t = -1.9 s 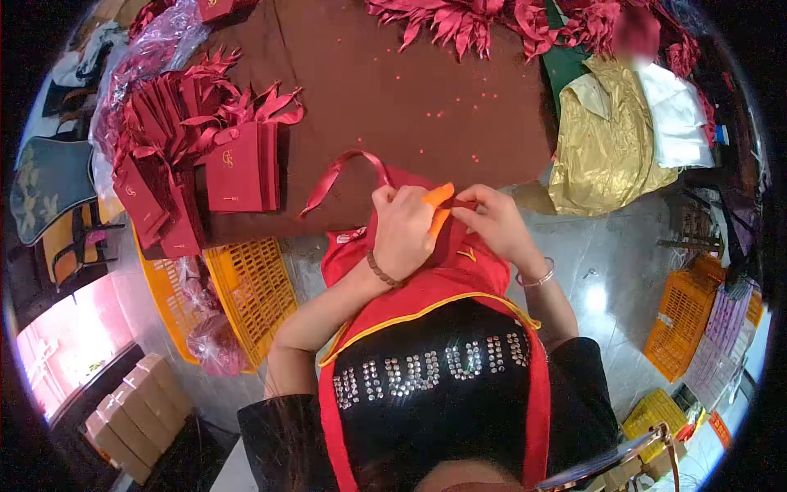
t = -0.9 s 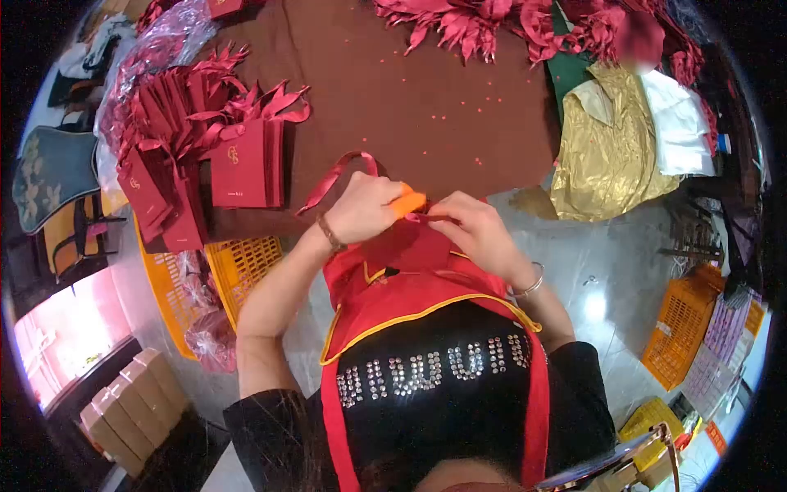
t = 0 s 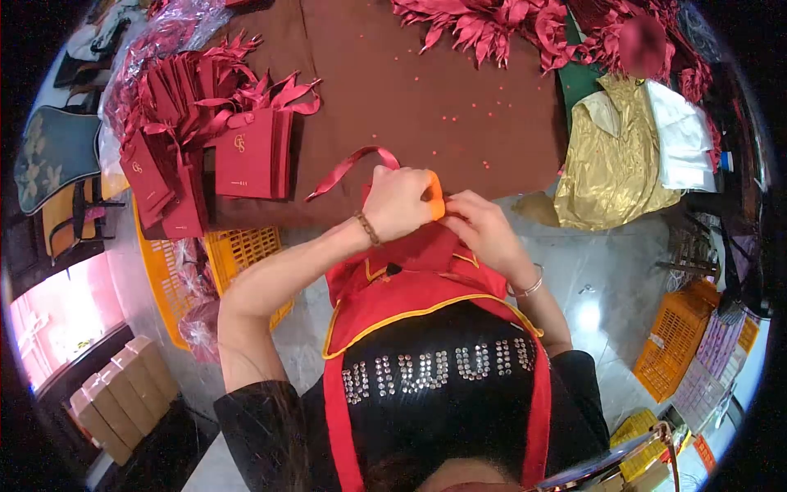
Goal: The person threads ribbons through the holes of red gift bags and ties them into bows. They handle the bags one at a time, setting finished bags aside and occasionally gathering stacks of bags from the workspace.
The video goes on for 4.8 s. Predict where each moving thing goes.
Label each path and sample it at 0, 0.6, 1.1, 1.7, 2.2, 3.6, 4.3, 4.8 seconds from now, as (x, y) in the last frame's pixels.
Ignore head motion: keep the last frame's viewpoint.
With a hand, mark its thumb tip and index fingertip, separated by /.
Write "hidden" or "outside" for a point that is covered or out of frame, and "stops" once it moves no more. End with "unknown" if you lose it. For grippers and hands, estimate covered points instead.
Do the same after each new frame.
red paper gift bag: (416, 242) (416, 226) (430, 222) (432, 221) (426, 223) (433, 235) stops
red satin ribbon: (369, 151) (424, 169) (415, 170) (393, 196) (389, 192) (426, 214) (436, 214) (436, 218)
left hand: (436, 203)/(430, 195) (411, 121)/(418, 111) (378, 162)/(383, 153) (323, 196)/(327, 180) (310, 173)/(312, 151) (404, 211)/(406, 184) (413, 202)/(400, 167) (418, 202)/(412, 192)
right hand: (446, 219)/(446, 211) (454, 213)/(454, 204) (467, 206)/(468, 200) (475, 201)/(487, 187) (436, 186)/(436, 174) (439, 200)/(439, 185) stops

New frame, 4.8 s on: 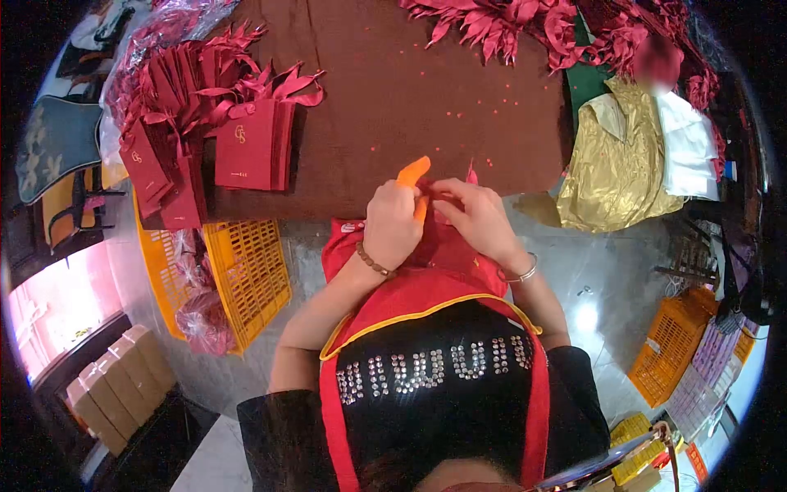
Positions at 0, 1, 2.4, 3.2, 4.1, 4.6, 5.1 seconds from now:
red paper gift bag: (435, 236) (414, 245) (426, 228) (415, 238) (412, 240) (415, 236) (419, 232)
red satin ribbon: (438, 215) (394, 248) (420, 220) (405, 246) (414, 228) (425, 209) (420, 208)
left hand: (419, 198)/(414, 188) (405, 219)/(406, 215) (440, 140)/(446, 155) (432, 150)/(442, 140) (470, 116)/(459, 110) (417, 191)/(431, 179) (378, 213)/(387, 204)
right hand: (441, 203)/(439, 186) (422, 232)/(422, 222) (472, 215)/(491, 186) (441, 243)/(438, 212) (439, 246)/(429, 227) (442, 231)/(436, 204) unknown

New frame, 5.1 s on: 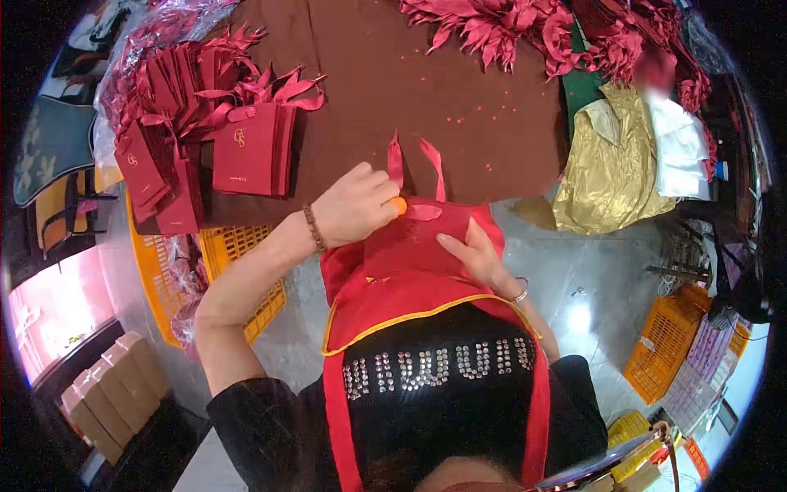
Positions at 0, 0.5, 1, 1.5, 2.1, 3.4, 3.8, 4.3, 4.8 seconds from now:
red paper gift bag: (421, 237) (425, 233) (420, 239) (415, 244) (416, 243) (422, 239) (414, 248) (414, 251) (420, 241)
red satin ribbon: (423, 213) (423, 212) (419, 218) (415, 229) (416, 230) (423, 224) (416, 233) (416, 234) (423, 217)
left hand: (381, 218)/(390, 209) (397, 234)/(402, 219) (395, 219)/(383, 213) (386, 209)/(385, 163) (375, 159)/(370, 125) (389, 238)/(398, 215) (444, 191)/(427, 192) (466, 182)/(465, 191) (379, 240)/(394, 224)

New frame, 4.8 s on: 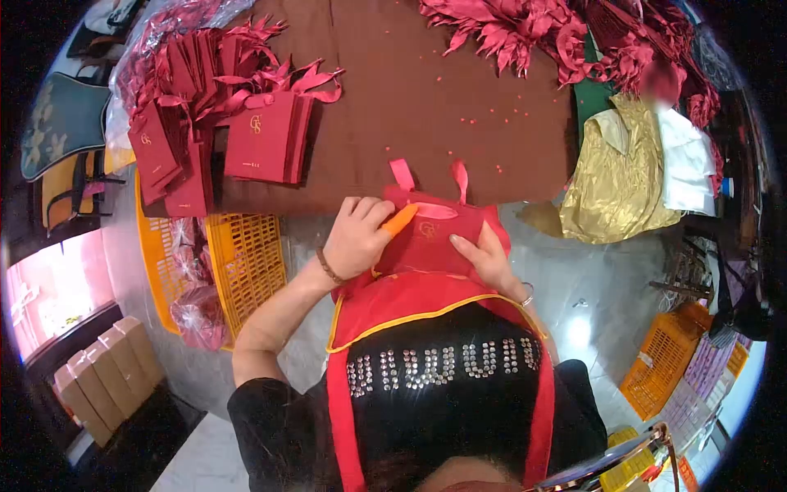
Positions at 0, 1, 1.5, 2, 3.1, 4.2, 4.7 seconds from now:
red paper gift bag: (428, 236) (420, 241) (504, 197) (454, 156) (464, 112) (448, 100) (448, 100)
red satin ribbon: (433, 212) (419, 229) (489, 150) (423, 93) (430, 72) (421, 76) (421, 76)
red satin ribbon: hidden hidden hidden hidden hidden (487, 93) (424, 102)
left hand: (388, 232)/(404, 216) (437, 199)/(464, 170) (442, 190)/(453, 146) (413, 139)/(390, 101) (423, 136)/(430, 118) (458, 164)/(469, 144) (334, 127)/(346, 107)
right hand: (455, 239)/(451, 211) (445, 247)/(434, 225) (501, 192)/(478, 176) (487, 200)/(482, 180) (530, 72)/(537, 71) (486, 150)/(483, 151) (471, 132)/(468, 132)

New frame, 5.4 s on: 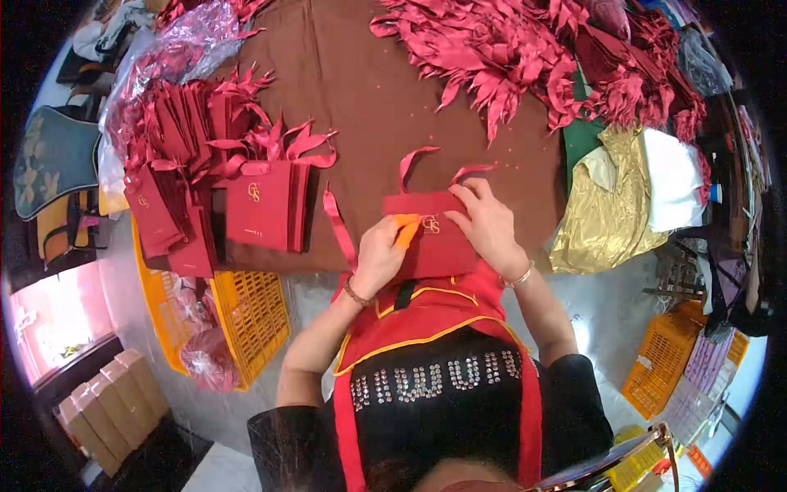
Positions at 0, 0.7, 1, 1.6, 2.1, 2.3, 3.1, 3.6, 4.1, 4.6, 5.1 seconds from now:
red paper gift bag: (430, 235) (431, 250) (436, 257) (436, 261) (441, 267) (444, 269) (442, 286) (421, 293) stops
red satin ribbon: (411, 160) (420, 172) (418, 180) (418, 185) (413, 190) (415, 191) (417, 196) (432, 202) (434, 209) (437, 216) (443, 212)
red satin ribbon: (342, 234) (345, 239) (347, 240) (347, 241) (349, 243) (351, 245) (352, 248) (379, 280) (383, 282) stops
left hand: (411, 226)/(412, 218) (423, 240)/(422, 233) (426, 243)/(426, 237) (430, 253)/(427, 247) (437, 250)/(433, 248) (439, 253)/(434, 251) (438, 265)/(439, 246) (433, 251)/(434, 253) (441, 257)/(438, 258) (440, 256)/(439, 257) (448, 261)/(446, 260)
right hand: (451, 215)/(455, 192) (465, 221)/(463, 223) (464, 229)/(461, 231) (462, 233)/(459, 237) (460, 238)/(456, 240) (461, 243)/(457, 245) (458, 272)/(455, 259) (455, 272)/(452, 260) (453, 276)/(460, 261) (449, 278)/(459, 265) (453, 278)/(461, 268)

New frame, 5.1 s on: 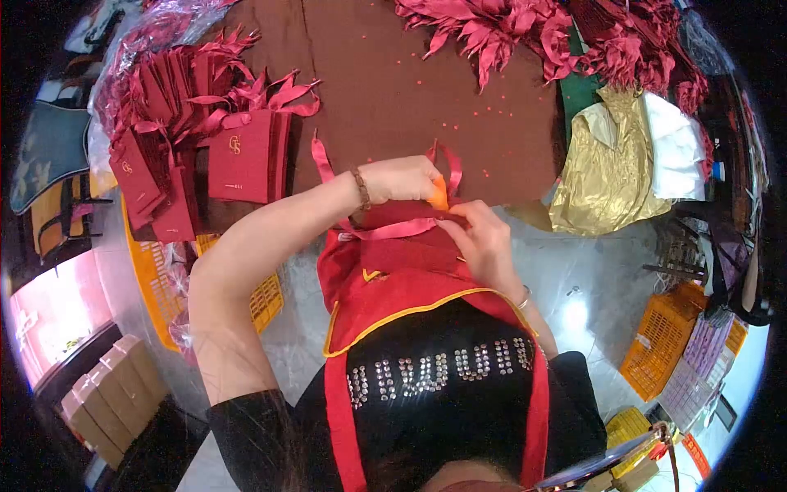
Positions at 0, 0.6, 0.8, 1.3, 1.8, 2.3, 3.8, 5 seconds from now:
red satin ribbon: (432, 153) (432, 153) (432, 148) (404, 179) (420, 149) (420, 150) (418, 150) (417, 156)
red satin ribbon: (373, 234) (378, 234) (378, 230) (388, 186) (382, 172) (376, 187) (409, 225) (415, 236)
left hand: (439, 206)/(437, 207) (439, 202)/(435, 203) (445, 192)/(436, 192) (464, 128)/(459, 128) (320, 142)/(311, 148) (341, 151)/(333, 154) (392, 199)/(394, 191) (394, 205)/(384, 196)
right hand: (445, 224)/(453, 213) (443, 218)/(453, 205) (447, 214)/(456, 203) (444, 216)/(453, 202) (441, 173)/(439, 162) (419, 196)/(419, 179) (417, 198)/(416, 180) (416, 206)/(411, 191)

